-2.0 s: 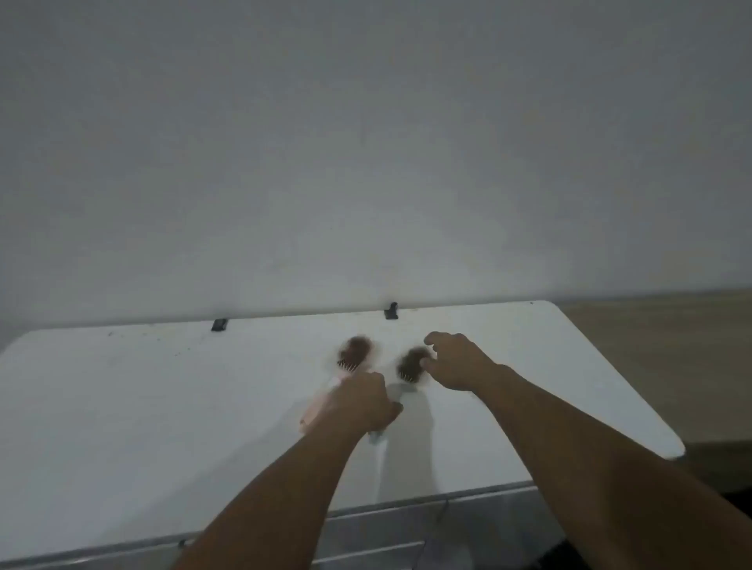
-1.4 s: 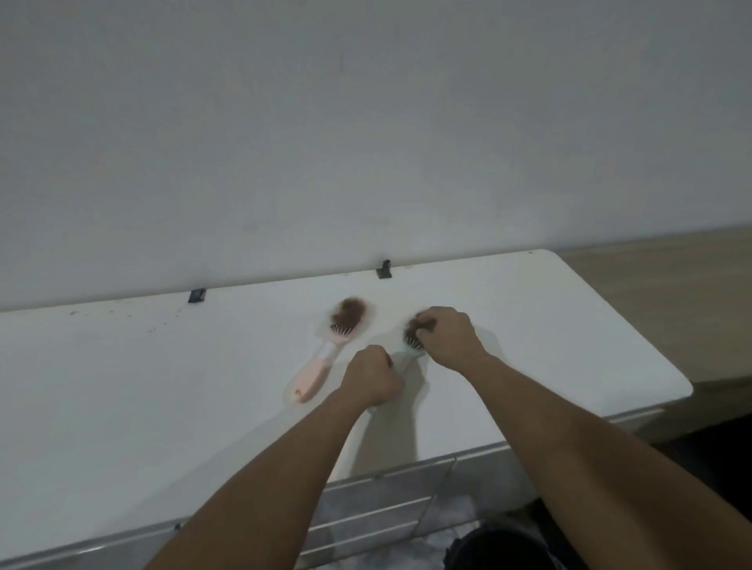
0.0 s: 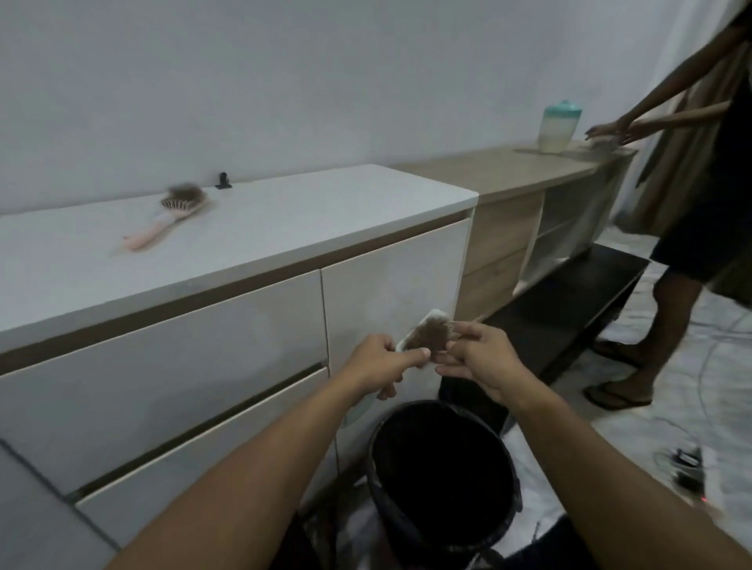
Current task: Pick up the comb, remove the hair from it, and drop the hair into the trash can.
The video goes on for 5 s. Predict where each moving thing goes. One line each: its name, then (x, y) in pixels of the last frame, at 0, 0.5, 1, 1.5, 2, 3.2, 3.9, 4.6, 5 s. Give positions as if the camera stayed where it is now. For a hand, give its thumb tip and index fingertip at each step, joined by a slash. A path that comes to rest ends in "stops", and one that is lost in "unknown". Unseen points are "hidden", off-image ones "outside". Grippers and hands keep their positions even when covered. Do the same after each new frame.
light blue hairbrush: (405, 349) (415, 429) (422, 470) (420, 473) (411, 467) (414, 474) (410, 464) stops
clump of brown hair: (429, 336) (431, 419) (439, 460) (437, 464) (431, 461) (436, 455) (433, 452) (433, 453) (441, 453)
left hand: (430, 350)/(406, 364) (428, 425)/(412, 449) (431, 458)/(423, 484) (429, 463)/(420, 486) (420, 459)/(414, 482) (419, 457)/(422, 477) (408, 461)/(415, 469) stops
right hand: (448, 349)/(448, 331) (443, 428)/(446, 405) (449, 473)/(444, 448) (450, 453)/(450, 440) (442, 455)/(443, 441) (442, 469)/(445, 450) (444, 458)/(444, 444) (428, 468)/(426, 451) (452, 456)/(450, 444)

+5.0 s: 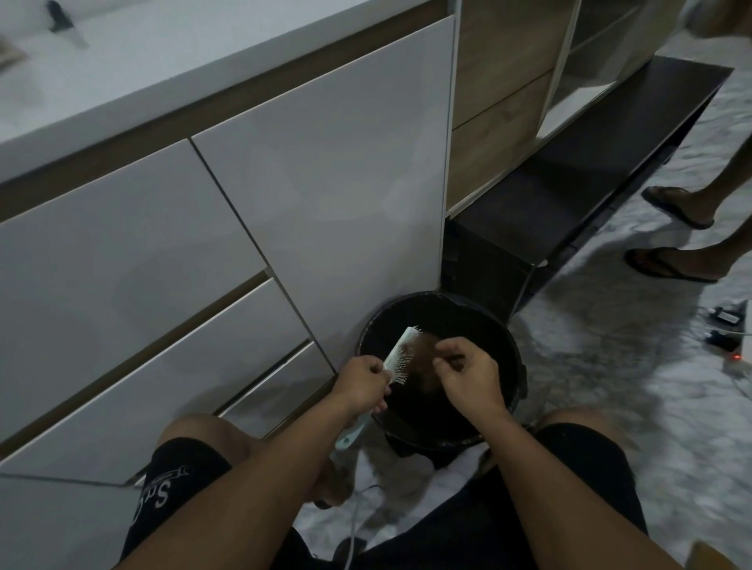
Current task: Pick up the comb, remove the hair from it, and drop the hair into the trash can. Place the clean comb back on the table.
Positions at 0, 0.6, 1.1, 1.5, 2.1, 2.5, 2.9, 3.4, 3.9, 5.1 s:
light blue hairbrush: (388, 376) (387, 374) (388, 376) (390, 376) (391, 367) (364, 350) (374, 346) (380, 342) (384, 336) (27, 10)
clump of brown hair: (424, 357) (433, 364) (426, 362) (425, 363) (424, 347) (444, 334) (436, 340) hidden hidden hidden
left hand: (388, 370)/(391, 379) (379, 375)/(390, 381) (384, 373)/(394, 382) (388, 372)/(396, 380) (389, 365)/(396, 371) (362, 353)/(367, 359) (373, 352)/(376, 352) (382, 347)/(386, 345) (389, 347)/(388, 331) (22, 50)/(6, 38)
right hand: (437, 359)/(435, 346) (453, 355)/(449, 344) (432, 358)/(430, 356) (416, 367)/(416, 345) (421, 334)/(417, 328) (460, 319)/(453, 316) (431, 338)/(435, 319) (420, 328)/(427, 318) (403, 306)/(408, 311) outside

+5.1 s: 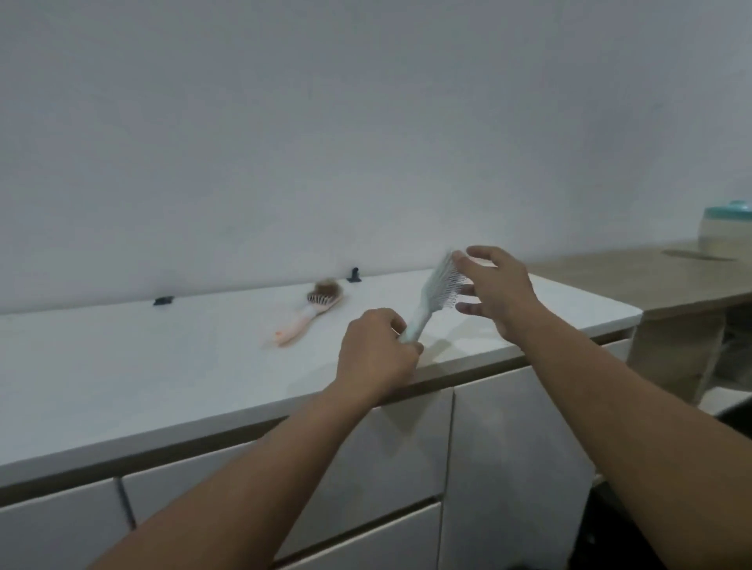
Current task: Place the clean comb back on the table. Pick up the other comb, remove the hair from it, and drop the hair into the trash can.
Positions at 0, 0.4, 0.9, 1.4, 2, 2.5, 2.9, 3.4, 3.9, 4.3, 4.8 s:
light blue hairbrush: (421, 317) (372, 317) (358, 321) stops
pink hairbrush: (308, 314) (308, 314) (308, 314) (315, 310) (405, 273) (521, 370) (536, 457) (546, 569) outside outside outside
clump of brown hair: (325, 290) (325, 290) (325, 290) (327, 290) (433, 229) (557, 332) (570, 425) (573, 554) outside outside outside
left hand: (421, 340)/(409, 329) (374, 334)/(360, 337) (361, 318)/(340, 330) (305, 315)/(298, 316) (405, 292)/(401, 271) (545, 381)/(547, 372) (555, 477)/(557, 467) outside outside outside outside
right hand: (452, 255)/(462, 252) (385, 292)/(393, 286) (372, 296)/(381, 299) (365, 283)/(367, 280) (450, 232)/(449, 236) (578, 353)/(589, 323) (600, 438)/(594, 438) outside outside outside outside

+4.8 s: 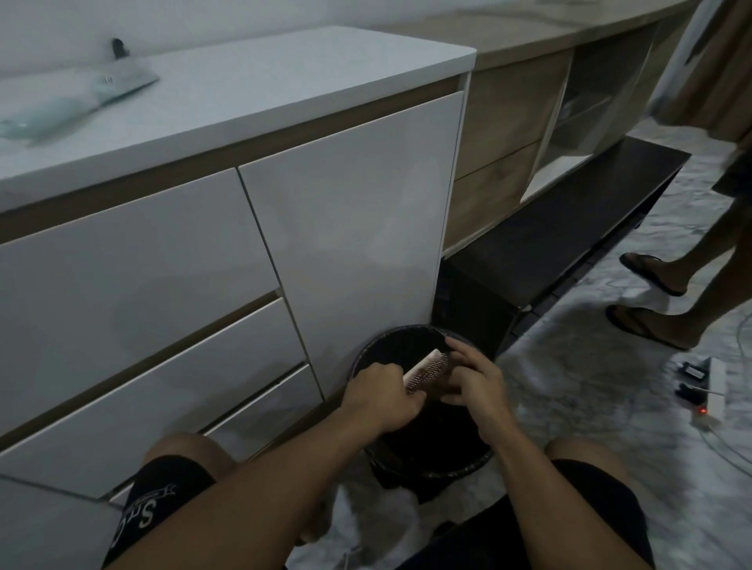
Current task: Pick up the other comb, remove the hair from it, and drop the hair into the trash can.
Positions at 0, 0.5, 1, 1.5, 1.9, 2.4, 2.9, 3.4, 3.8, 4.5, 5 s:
pink hairbrush: (409, 381) (408, 383) (398, 385) (391, 387) (394, 387) (393, 386) (389, 367) (398, 367) (398, 362) (393, 364) (385, 359)
clump of brown hair: (437, 376) (438, 379) (434, 372) (423, 368) (425, 367) (429, 366) (426, 373) (430, 381) (427, 380) (419, 390) (435, 398)
left hand: (424, 391)/(398, 383) (417, 396)/(397, 386) (409, 390)/(403, 402) (400, 389)/(401, 398) (403, 389)/(405, 395) (405, 384)/(404, 395) (408, 357)/(395, 378) (419, 365)/(402, 377) (405, 367)/(401, 373) (396, 372)/(402, 375) (387, 367)/(393, 367)
right hand: (452, 373)/(443, 339) (455, 366)/(454, 369) (448, 369)/(447, 365) (421, 381)/(418, 367) (427, 372)/(425, 350) (431, 371)/(437, 353) (442, 371)/(436, 376) (444, 367)/(445, 353) (434, 374)/(440, 347) (424, 379)/(431, 366) (437, 391)/(438, 391)

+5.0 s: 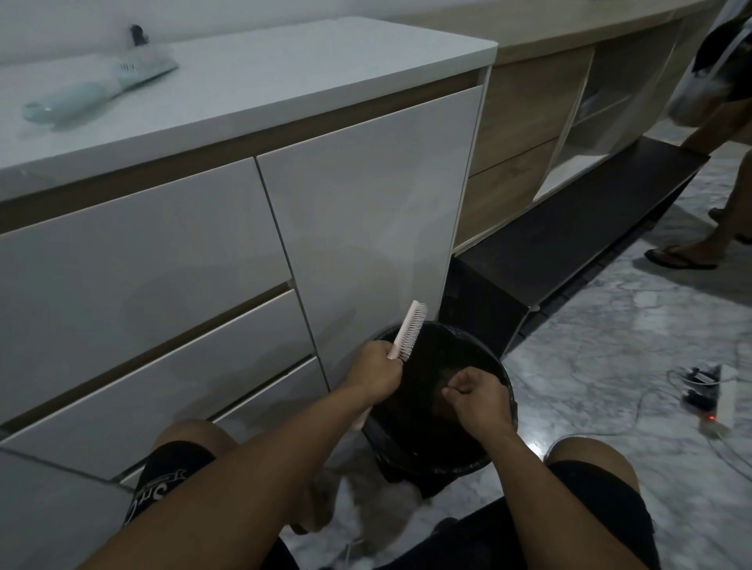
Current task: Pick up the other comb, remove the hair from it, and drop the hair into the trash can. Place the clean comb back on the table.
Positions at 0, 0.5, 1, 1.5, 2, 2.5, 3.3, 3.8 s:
pink hairbrush: (395, 354) (395, 369) (396, 378) (366, 354) (387, 353) (367, 331) (176, 90) outside
clump of brown hair: (444, 395) (439, 402) (434, 424) hidden hidden hidden hidden hidden
left hand: (396, 362)/(402, 363) (399, 375)/(398, 366) (395, 386)/(400, 379) (366, 363)/(371, 357) (388, 365)/(389, 353) (365, 343)/(368, 334) (168, 97)/(159, 75) outside
right hand: (445, 388)/(446, 388) (435, 388)/(432, 373) (439, 373)/(436, 355) (434, 404)/(421, 394) (414, 331)/(441, 314) (405, 287)/(409, 288) (245, 26)/(246, 6) outside

